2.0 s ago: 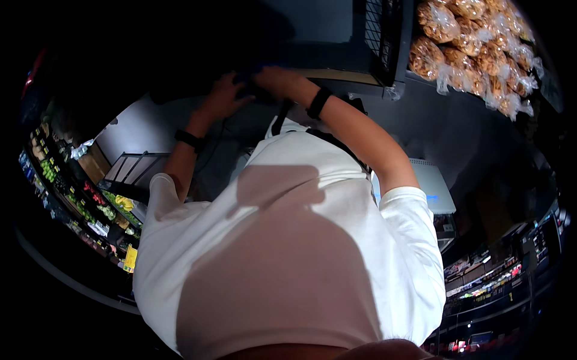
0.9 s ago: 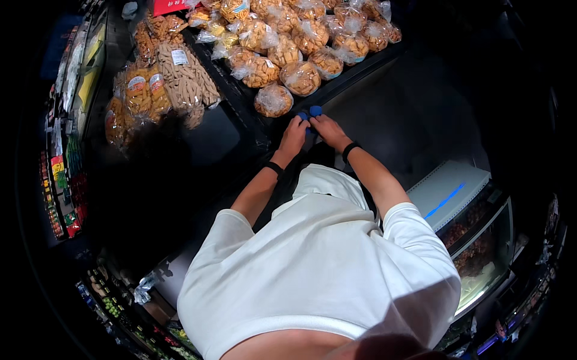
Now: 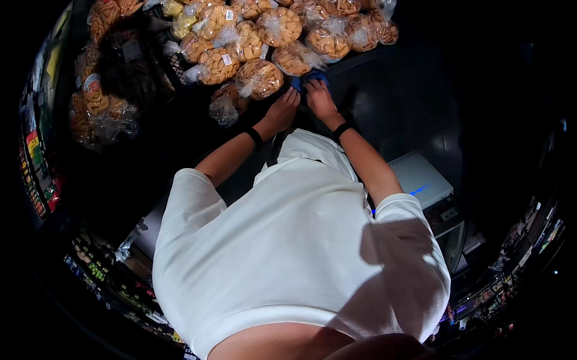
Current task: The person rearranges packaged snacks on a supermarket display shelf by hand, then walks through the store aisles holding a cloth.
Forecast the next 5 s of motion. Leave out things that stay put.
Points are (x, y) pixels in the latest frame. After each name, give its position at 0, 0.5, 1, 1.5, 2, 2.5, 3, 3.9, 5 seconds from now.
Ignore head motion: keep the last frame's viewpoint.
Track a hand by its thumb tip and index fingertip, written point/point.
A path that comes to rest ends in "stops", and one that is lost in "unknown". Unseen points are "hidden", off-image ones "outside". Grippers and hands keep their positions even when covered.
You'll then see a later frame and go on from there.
blue cleaning cloth: (307, 82) (366, 59) (362, 64) (301, 96) (355, 75) (398, 50) (401, 49) (301, 92) (303, 97)
left hand: (293, 112)/(298, 95) (361, 88)/(359, 74) (357, 85)/(352, 74) (297, 111)/(290, 101) (339, 85)/(333, 75) (387, 61)/(388, 62) (394, 60)/(388, 59) (295, 96)/(293, 100) (280, 96)/(289, 100)
right hand: (309, 95)/(304, 85) (367, 73)/(365, 68) (355, 74)/(351, 70) (314, 100)/(306, 97) (372, 73)/(365, 68) (404, 46)/(402, 43) (404, 36)/(406, 31) (298, 97)/(294, 88) (309, 97)/(306, 103)

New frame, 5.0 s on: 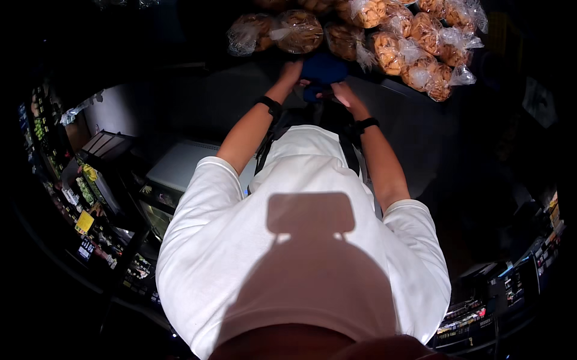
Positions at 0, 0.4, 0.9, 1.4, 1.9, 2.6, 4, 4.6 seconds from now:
blue cleaning cloth: (322, 74) (344, 77) (340, 74) (291, 61) (342, 70) (442, 116) (440, 92) (448, 91)
left hand: (303, 59)/(307, 67) (319, 59)/(320, 76) (320, 64)/(316, 87) (278, 76)/(277, 61) (336, 81)/(336, 73) (436, 120)/(438, 116) (438, 118)/(436, 106) (451, 115)/(443, 102)
right hand: (327, 79)/(320, 81) (368, 85)/(356, 89) (336, 89)/(351, 72) (297, 78)/(299, 59) (348, 84)/(356, 69) (438, 118)/(446, 111) (443, 87)/(447, 74) (457, 95)/(451, 83)

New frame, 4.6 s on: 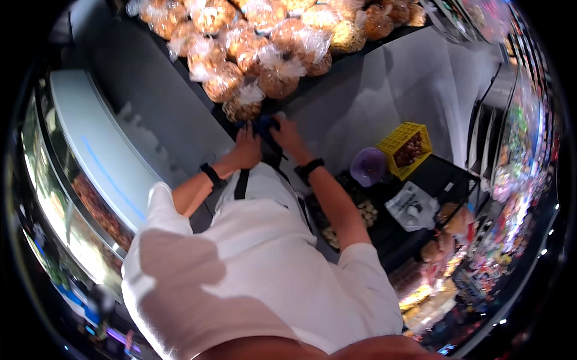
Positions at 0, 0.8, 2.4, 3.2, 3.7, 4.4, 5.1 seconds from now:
blue cleaning cloth: (263, 127) (327, 81) (405, 43) (422, 31) (422, 23) (412, 11) outside
left hand: (257, 154)/(255, 136) (331, 91)/(330, 94) (411, 49)/(404, 45) (433, 48)/(424, 36) (428, 37)/(424, 25) (420, 26)/(416, 27) (416, 6)/(410, 5)
right hand: (270, 132)/(270, 119) (334, 75)/(342, 69) (404, 43)/(405, 47) (420, 28)/(421, 26) (422, 23)/(422, 18) (412, 8)/(409, 6) outside

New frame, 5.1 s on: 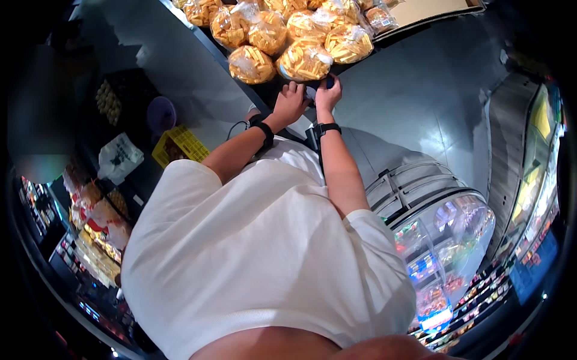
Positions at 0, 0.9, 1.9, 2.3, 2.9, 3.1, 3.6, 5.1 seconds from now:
blue cleaning cloth: (318, 87) (332, 83) (312, 96) (323, 101) (305, 92) (339, 72) (300, 98) (301, 99)
small bag of golden snack sticks: (252, 65) (252, 65) (252, 65) (252, 65) (252, 65) (252, 65) (252, 65) (270, 85)
left hand: (307, 100)/(302, 86) (332, 104)/(326, 85) (311, 108)/(312, 93) (309, 69)/(306, 46) (292, 65)/(302, 54) (289, 67)/(297, 56) (317, 65)/(322, 58) (259, 89)/(273, 89)
right hand: (324, 77)/(330, 73) (335, 82)/(335, 70) (319, 94)/(320, 87) (335, 90)/(337, 82) (304, 105)/(299, 87) (325, 85)/(323, 71) (288, 106)/(290, 98) (323, 57)/(331, 60)

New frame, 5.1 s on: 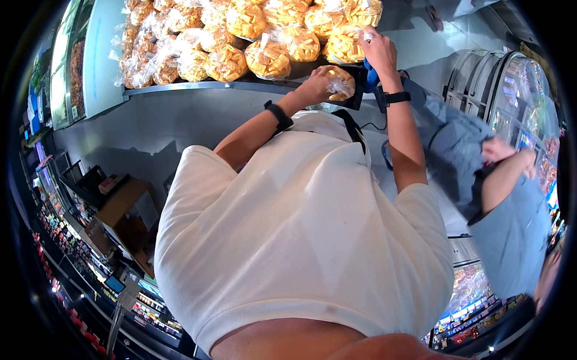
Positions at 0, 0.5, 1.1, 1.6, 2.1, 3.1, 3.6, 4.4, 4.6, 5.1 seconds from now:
blue cleaning cloth: (371, 77) (366, 81) (342, 131) (306, 81) (311, 72) (308, 81) (188, 95) (193, 81) (187, 76) (195, 57)
bag of golden snack sticks: (268, 59) (268, 59) (274, 60) (285, 70) (286, 73) (286, 72) (295, 73) stops
bag of yellow snack strips: (299, 43) (299, 43) (299, 43) (292, 45) (293, 41) (288, 41) (295, 43) stops
round bag of orange snack strips: (226, 64) (226, 64) (226, 64) (226, 64) (226, 64) (226, 64) (226, 64) (239, 64) (243, 67) (235, 66)
left hand: (331, 93)/(341, 85) (329, 94)/(336, 72) (283, 63)/(265, 39) (288, 71)/(288, 58) (288, 82)/(294, 70) (291, 82)/(296, 66) (201, 96)/(211, 89) (189, 88)/(190, 75) (190, 63)/(189, 54) (210, 38)/(206, 29)
right hand: (360, 35)/(366, 33) (349, 54)/(357, 47) (311, 74)/(330, 56) (302, 41)/(310, 37) (309, 31)/(313, 25) (303, 44)/(312, 34) (172, 88)/(177, 77) (250, 64)/(256, 63) (254, 66)/(265, 65) (245, 21)/(257, 8)

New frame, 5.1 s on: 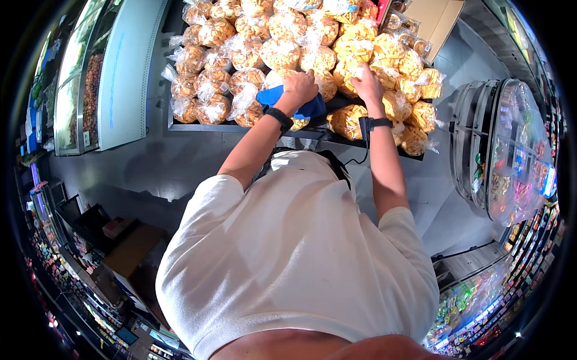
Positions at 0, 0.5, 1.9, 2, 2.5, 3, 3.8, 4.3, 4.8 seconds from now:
blue cleaning cloth: (293, 102) (299, 118) (282, 137) (282, 137) (283, 138) (291, 138) (221, 142) (238, 138) (265, 138)
bag of bright yellow chips: (352, 76) (357, 88) stops
round bag of pale yellow snacks: (297, 118) hidden (298, 110) (299, 111) (303, 110) (316, 115) stops
bag of brown biscuits: (247, 109) (247, 109) (247, 109) (247, 109) (247, 109) (247, 109) (247, 107) (255, 111) (278, 112)
left hand: (316, 86)/(308, 75) (307, 105)/(304, 95) (304, 119)/(276, 105) (303, 122)/(279, 101) (301, 129)/(289, 100) (314, 131)/(304, 102) (239, 126)/(235, 119) (257, 123)/(243, 107) (272, 123)/(269, 111)
right hand: (353, 77)/(363, 67) (370, 90)/(374, 90) (322, 87)/(323, 78) (326, 87)/(328, 78) (292, 120)/(301, 117) (320, 114)/(325, 117) (250, 116)/(256, 108) (255, 115)/(256, 108) (278, 114)/(282, 106)

